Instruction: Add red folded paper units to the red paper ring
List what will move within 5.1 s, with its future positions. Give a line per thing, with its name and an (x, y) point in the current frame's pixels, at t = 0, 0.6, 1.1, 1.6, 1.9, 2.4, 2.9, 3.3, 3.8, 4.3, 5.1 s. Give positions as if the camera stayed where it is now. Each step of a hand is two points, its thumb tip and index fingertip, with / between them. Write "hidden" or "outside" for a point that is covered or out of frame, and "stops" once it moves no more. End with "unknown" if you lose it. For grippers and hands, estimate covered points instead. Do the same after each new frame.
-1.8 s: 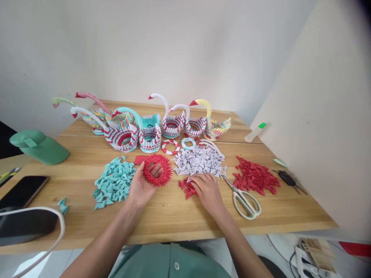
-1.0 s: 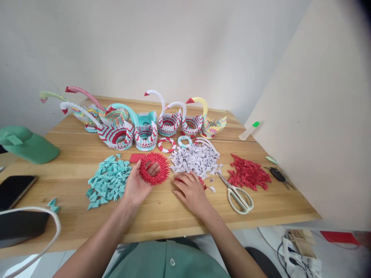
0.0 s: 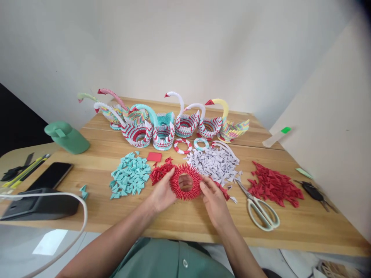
red paper ring: (186, 182) (186, 182) (186, 184) (186, 184) (184, 181) (168, 168) (165, 164) (158, 160) (150, 156) (152, 156) (161, 180)
white-handled scissors: (258, 207) (258, 207) (258, 207) (258, 207) (258, 207) (258, 207) (254, 204) (252, 205) (264, 211) (269, 209) (269, 209)
small pile of red folded paper units: (221, 190) (221, 190) (221, 190) (221, 190) (221, 190) (221, 190) (221, 190) (221, 190) (221, 190) (221, 190) (203, 188)
left hand: (175, 168)/(186, 172) (177, 169)/(188, 174) (176, 170)/(188, 173) (175, 171)/(187, 174) (171, 169)/(182, 171) (153, 161)/(163, 160) (150, 158)/(160, 158) (144, 156)/(155, 152) (137, 154)/(147, 148) (138, 155)/(148, 150) (147, 173)/(153, 171)
right hand: (200, 182)/(197, 175) (199, 182)/(199, 178) (201, 184)/(197, 179) (201, 184)/(197, 179) (201, 185)/(195, 177) (196, 193)/(190, 184) (261, 213)/(256, 202) (261, 218)/(258, 206) (272, 220)/(267, 210) (243, 206)/(239, 195) (196, 188)/(196, 178)

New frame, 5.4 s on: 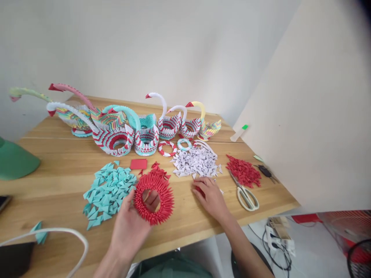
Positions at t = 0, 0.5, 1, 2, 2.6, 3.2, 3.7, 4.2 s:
red paper ring: (154, 198) (158, 197) (150, 197) (147, 195) (151, 196) (166, 201) (167, 203) (160, 201)
small pile of red folded paper units: (199, 189) (211, 192) stops
single white folded paper unit: (221, 192) (221, 192) (221, 192) (221, 192) (221, 192) hidden hidden (184, 192)
left hand: (137, 191)/(145, 188) (142, 190)/(154, 186) (130, 192)/(145, 186) (130, 193)/(142, 185) (133, 191)/(146, 189) (154, 190)/(163, 189) (157, 192)/(163, 192) (148, 194)/(153, 192)
right hand: (196, 189)/(192, 185) (220, 186)/(216, 180) (233, 196)/(227, 187) (200, 178)/(193, 174) (192, 176)/(178, 175) (181, 192)/(173, 181) (185, 192)/(178, 181) (187, 193)/(186, 192)

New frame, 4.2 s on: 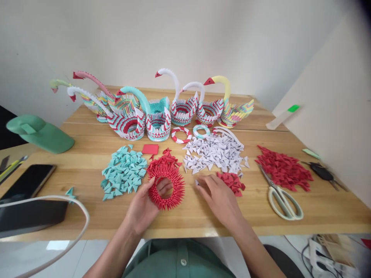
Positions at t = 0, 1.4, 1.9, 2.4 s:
red paper ring: (166, 188) (177, 193) stops
left hand: (156, 179)/(159, 177) (166, 182)/(176, 182) (162, 177)/(173, 182) (163, 177)/(175, 184)
right hand: (198, 185)/(198, 183) (187, 186)/(185, 169) (189, 182)/(190, 163) (191, 187)/(187, 173)

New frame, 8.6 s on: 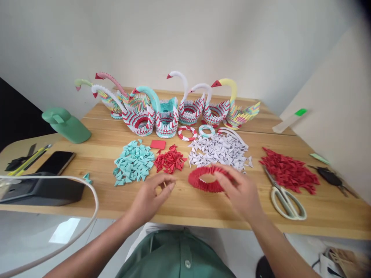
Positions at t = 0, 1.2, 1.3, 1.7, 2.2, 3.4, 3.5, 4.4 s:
red paper ring: (209, 178) (211, 130) (212, 133) (209, 128) (191, 130) (190, 130) stops
left hand: (173, 183)/(176, 183) (170, 164)/(173, 172) (170, 165)/(172, 172) (195, 160)/(198, 164) (198, 168)/(201, 174) (184, 135)/(183, 129) (184, 134)/(183, 128) (181, 135)/(181, 130)
right hand: (215, 172)/(211, 165) (215, 121)/(213, 124) (216, 122)/(214, 125) (212, 121)/(211, 123) (195, 121)/(195, 123) (196, 123)/(195, 124) (194, 123)/(194, 124) (194, 127)/(193, 127)

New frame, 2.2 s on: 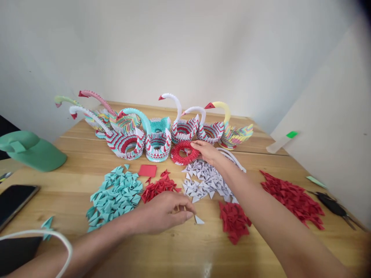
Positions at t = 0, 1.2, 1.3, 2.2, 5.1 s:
left hand: (194, 214)/(198, 219) (177, 162)/(176, 153) (177, 160)/(175, 152) (173, 161)/(174, 154) unknown
right hand: (189, 144)/(189, 145) (189, 144)/(189, 145) (188, 145)/(188, 145) (188, 149)/(186, 149) (188, 153)/(187, 151)

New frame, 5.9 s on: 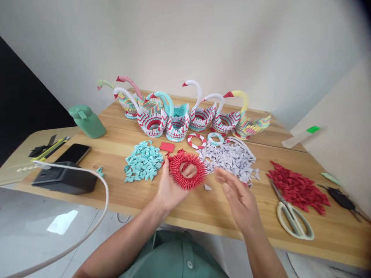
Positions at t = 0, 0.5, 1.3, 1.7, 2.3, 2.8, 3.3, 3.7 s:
red paper ring: (187, 170) (193, 175) (200, 185) (200, 189) (197, 204) (193, 203) (190, 199) (187, 192)
left hand: (170, 157)/(185, 160) (175, 161)/(190, 166) (188, 168)/(200, 166) (191, 170)/(202, 171) (199, 192)/(200, 180) (193, 196)/(197, 184) (191, 216)/(197, 217) (176, 206)/(188, 209)
right hand: (223, 185)/(218, 170) (213, 182)/(208, 175) (217, 184)/(212, 179) (218, 184)/(213, 179) (212, 195)/(208, 188) (216, 202)/(211, 191) (245, 213)/(241, 207) (235, 203)/(233, 200)

